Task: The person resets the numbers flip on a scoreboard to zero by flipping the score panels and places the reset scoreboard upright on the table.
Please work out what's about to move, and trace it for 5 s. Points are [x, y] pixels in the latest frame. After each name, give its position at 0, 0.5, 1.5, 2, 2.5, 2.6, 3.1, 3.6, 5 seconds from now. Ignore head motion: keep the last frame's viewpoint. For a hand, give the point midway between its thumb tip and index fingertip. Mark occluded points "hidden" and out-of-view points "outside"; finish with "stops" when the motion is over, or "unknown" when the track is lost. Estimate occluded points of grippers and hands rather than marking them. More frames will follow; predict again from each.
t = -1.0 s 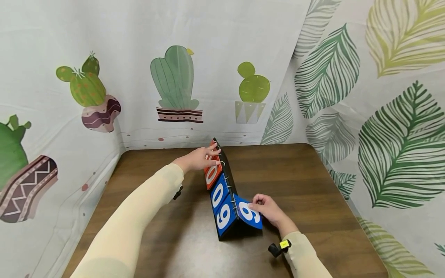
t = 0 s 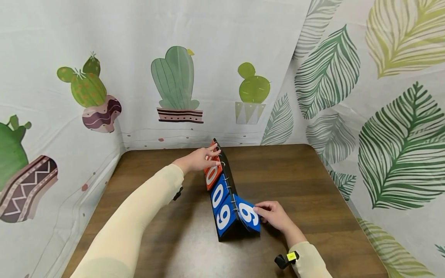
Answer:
blue number card (9/8): [248, 214] [255, 206] [233, 200] [206, 215] [217, 220] [219, 222] [222, 221] stops
right hand: [249, 208] [259, 197] [228, 202] [215, 217] [218, 227] [219, 227] [219, 231] [245, 194] [237, 209]

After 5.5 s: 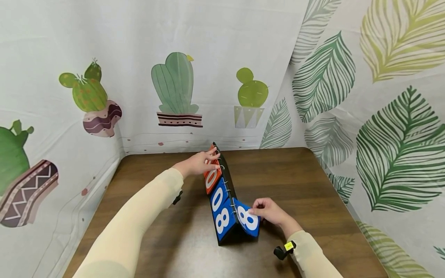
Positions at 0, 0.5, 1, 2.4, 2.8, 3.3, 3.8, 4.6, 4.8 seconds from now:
blue number card (8/7): [248, 219] [248, 216] [255, 209] [207, 218] [220, 221] stops
right hand: [246, 212] [247, 209] [258, 202] [215, 223] [217, 228] [219, 222] [228, 204] [233, 206] [234, 207]

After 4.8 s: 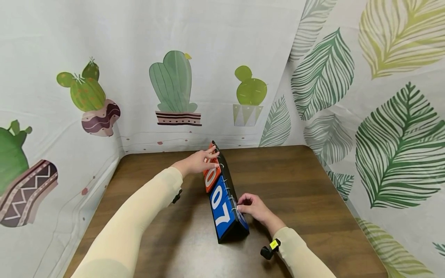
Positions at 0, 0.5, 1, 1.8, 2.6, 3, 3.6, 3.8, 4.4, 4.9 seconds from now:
blue number card (7/6): [243, 220] [246, 218] [247, 214] [249, 214] [251, 195] [237, 193] [207, 205] [204, 207] [204, 210] [209, 202]
right hand: [233, 206] [238, 206] [245, 206] [248, 205] [254, 186] [230, 194] [207, 212] [206, 214] [206, 213] [215, 202]

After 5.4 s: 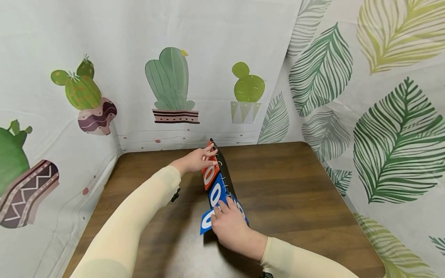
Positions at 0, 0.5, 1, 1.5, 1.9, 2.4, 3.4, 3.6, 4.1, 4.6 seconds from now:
blue number card (7/6): [210, 219] [220, 217] stops
right hand: [209, 219] [215, 230] [214, 240] [211, 236] [241, 190] [234, 203] [235, 206] [237, 205] [241, 207] [249, 209]

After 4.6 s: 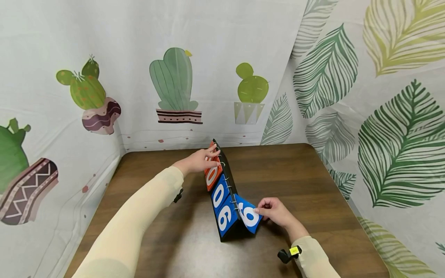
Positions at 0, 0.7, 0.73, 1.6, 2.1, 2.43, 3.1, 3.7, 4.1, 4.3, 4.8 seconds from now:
blue number card (6/5): [249, 214] [251, 212] [251, 212] [253, 211] [252, 211] [255, 208] [257, 201] [242, 189] [205, 211] [210, 218] [222, 219]
right hand: [251, 210] [253, 212] [253, 212] [257, 207] [256, 206] [264, 202] [265, 192] [236, 193] [211, 211] [211, 218] [220, 229]

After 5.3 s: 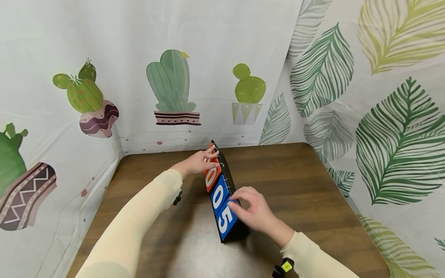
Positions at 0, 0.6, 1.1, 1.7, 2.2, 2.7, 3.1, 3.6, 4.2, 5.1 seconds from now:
blue number card (5/4): hidden [244, 218] [247, 215] [253, 212] [253, 211] [253, 211] [252, 213] [252, 213] [257, 204] [232, 194]
right hand: [224, 203] [234, 204] [240, 206] [255, 203] [257, 203] [255, 202] [254, 203] [254, 203] [265, 191] [231, 208]

